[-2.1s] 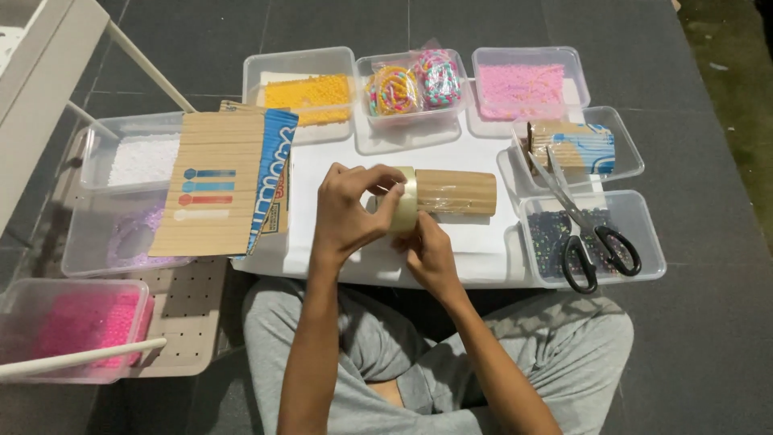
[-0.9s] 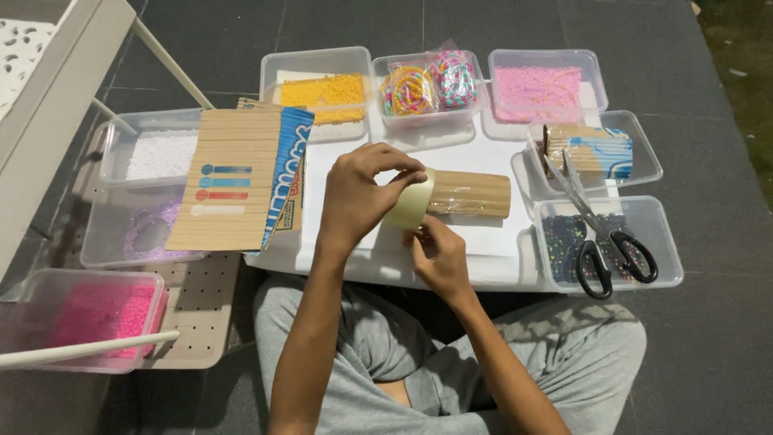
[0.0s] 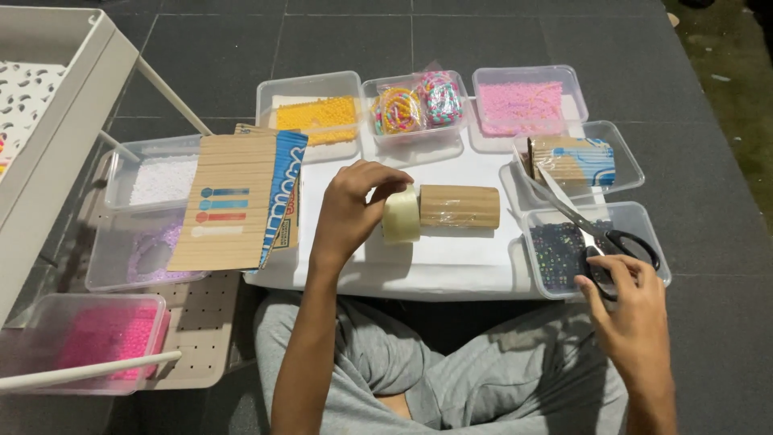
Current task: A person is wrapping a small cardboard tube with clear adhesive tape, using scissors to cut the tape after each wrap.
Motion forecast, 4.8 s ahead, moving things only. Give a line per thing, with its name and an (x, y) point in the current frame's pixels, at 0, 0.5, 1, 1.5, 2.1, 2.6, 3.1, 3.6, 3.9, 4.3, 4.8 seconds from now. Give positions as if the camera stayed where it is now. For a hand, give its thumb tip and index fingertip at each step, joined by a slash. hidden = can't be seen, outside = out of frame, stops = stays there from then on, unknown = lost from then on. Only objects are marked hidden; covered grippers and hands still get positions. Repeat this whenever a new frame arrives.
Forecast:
black-handled scissors: (593, 233) (585, 233) (580, 230) (538, 228) (481, 211) (476, 207) (476, 203) (471, 194) (469, 193) (466, 190) (462, 186)
left hand: (395, 197)/(411, 181) (391, 200)/(413, 180) (406, 190)/(419, 184) (414, 184)/(418, 178) (402, 187)/(416, 184) (398, 186)/(413, 183) (400, 183)/(413, 183) (401, 184)/(414, 183) (398, 178)/(407, 175) (418, 182)/(415, 182) (412, 173)/(414, 172)
right hand: (578, 283)/(591, 263) (580, 280)/(609, 248) (582, 279)/(618, 236) (533, 311)/(545, 210) (509, 278)/(489, 200) (507, 244)/(481, 202) (494, 244)/(484, 199) (471, 251)/(481, 187) (476, 240)/(478, 187) (465, 251)/(477, 186) (462, 245)/(477, 172)

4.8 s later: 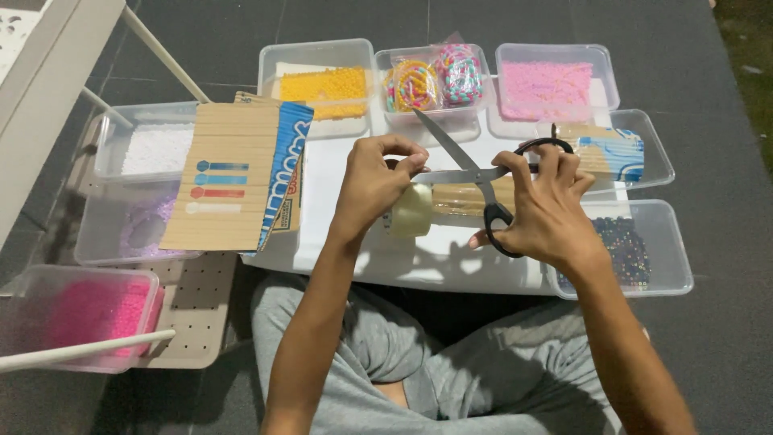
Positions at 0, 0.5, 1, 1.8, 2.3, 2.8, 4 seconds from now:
roll of clear tape: (411, 210) (404, 202) (404, 206) (404, 209) (378, 177) (366, 183) (367, 186)
black-handled scissors: (482, 178) (481, 178) (480, 183) (491, 200) (593, 232) stops
left hand: (425, 158)/(427, 157) (417, 142)/(417, 136) (342, 146)/(396, 143) (376, 158)/(418, 172) (409, 191)/(392, 146) (404, 251)/(389, 185) (457, 225)/(456, 249)
right hand: (473, 238)/(496, 160) (479, 226)/(501, 170) (477, 228)/(497, 180) (474, 260)/(508, 193) (570, 273)/(599, 228) (582, 271)/(618, 236) (467, 200)/(469, 196)

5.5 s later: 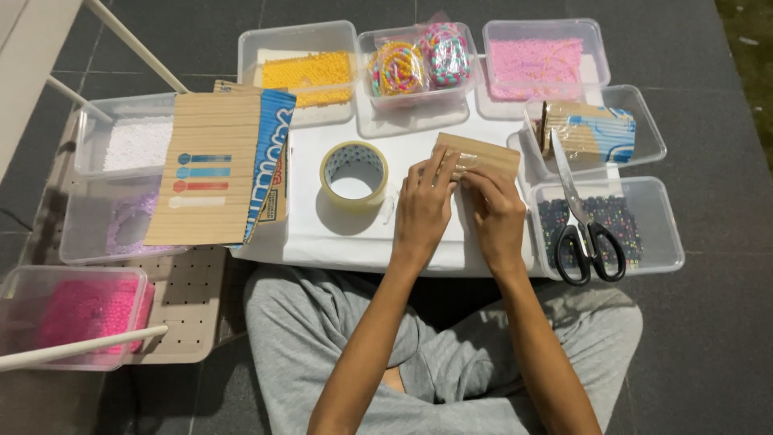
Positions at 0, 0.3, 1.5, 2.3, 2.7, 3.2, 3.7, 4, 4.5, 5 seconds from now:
roll of clear tape: (354, 176) (354, 176) (354, 176) (354, 176) (354, 176) (354, 176) (354, 176) (354, 176) (344, 173) (396, 180)
small plain brown cardboard tube: (476, 162) (475, 163) (474, 155) (468, 152) (447, 175) (460, 184) (462, 184) (462, 173) (450, 169) (467, 175)
left hand: (453, 185)/(458, 152) (445, 183)/(458, 155) (463, 187)/(445, 149) (436, 172)/(461, 146) (441, 158)/(423, 138) (429, 153)/(432, 149) (449, 182)/(460, 158) (458, 172)/(473, 139) (364, 199)/(373, 177) (395, 189)/(357, 149)
right hand: (469, 184)/(461, 174) (461, 197)/(459, 180) (462, 187)/(470, 162) (473, 180)/(469, 168) (445, 189)/(461, 159) (447, 193)/(477, 157) (447, 199)/(471, 155) (451, 182)/(479, 147) (465, 175)/(463, 172) (408, 216)/(409, 213)

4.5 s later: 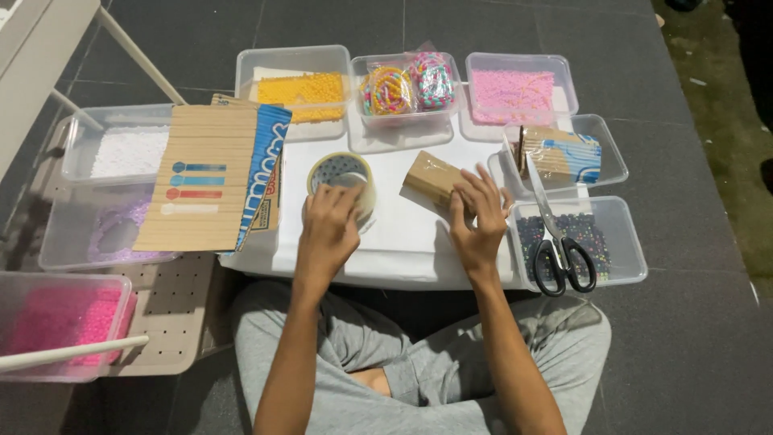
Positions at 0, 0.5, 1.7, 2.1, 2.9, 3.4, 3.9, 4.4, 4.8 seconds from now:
roll of clear tape: (341, 184) (391, 191) (382, 210) (394, 203) (406, 201) (405, 199) (412, 194) stops
small plain brown cardboard tube: (440, 184) (459, 192) stops
left hand: (357, 210)/(366, 189) (387, 201)/(352, 162) (382, 214)/(386, 210) (385, 191)/(383, 210) (403, 188)/(385, 151) (403, 191)/(400, 196) (419, 195)/(412, 177) (419, 192)/(407, 199) (418, 188)/(412, 180)
right hand: (453, 190)/(451, 187) (399, 227)/(400, 225) (388, 241)/(397, 246) (394, 232)/(407, 240) (402, 225)/(409, 229) (399, 225)/(405, 226) (411, 215)/(410, 225) (405, 214)/(408, 215) (409, 213)/(414, 223)

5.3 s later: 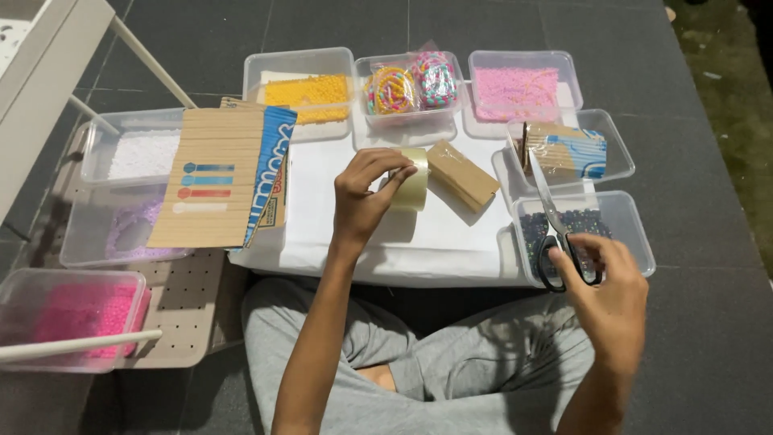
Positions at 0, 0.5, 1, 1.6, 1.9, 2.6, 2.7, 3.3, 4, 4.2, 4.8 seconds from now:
roll of clear tape: (408, 179) (407, 184) (406, 187) (402, 194) (397, 196) (402, 198) (400, 198) (390, 197) (395, 199) (392, 201) (405, 200)
black-handled scissors: (557, 226) (554, 225) (573, 216) (502, 191) (492, 185) (485, 184) (487, 184) (491, 186) (474, 184) (473, 183) (465, 182)
right hand: (553, 258)/(574, 241) (552, 267)/(581, 223) (577, 253)/(605, 199) (513, 253)/(512, 170) (508, 242)/(500, 167) (499, 236)/(490, 168) (501, 235)/(490, 167) (500, 241)/(496, 167) (493, 217)/(484, 170) (502, 210)/(482, 169) (475, 212)/(477, 177)

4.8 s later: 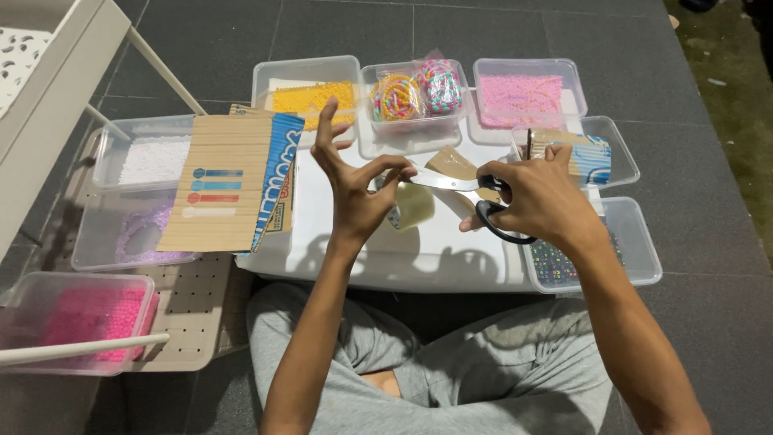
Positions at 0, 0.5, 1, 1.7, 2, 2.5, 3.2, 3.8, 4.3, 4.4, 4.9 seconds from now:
roll of clear tape: (409, 203) (374, 178) (372, 189) (387, 197) (401, 203) (386, 187) (348, 167) (348, 187) stops
black-handled scissors: (470, 185) (461, 188) (467, 185) (481, 193) (477, 192) (473, 176) (561, 215) (555, 225) stops
left hand: (417, 163)/(407, 164) (355, 138)/(350, 143) (389, 158)/(379, 159) (413, 165)/(404, 162) (427, 169)/(416, 162) (408, 179)/(375, 140) (376, 183)/(359, 157) (410, 221)/(406, 195) (450, 202)/(449, 193) (449, 204)/(448, 197) (443, 198)/(445, 191)
right hand: (479, 215)/(481, 180) (458, 241)/(478, 177) (464, 235)/(480, 182) (481, 238)/(493, 187) (476, 236)/(490, 187) (479, 198)/(481, 169) (569, 246)/(579, 202) (564, 259)/(587, 229) (444, 205)/(449, 194) (449, 201)/(452, 195) (467, 183)/(464, 179)

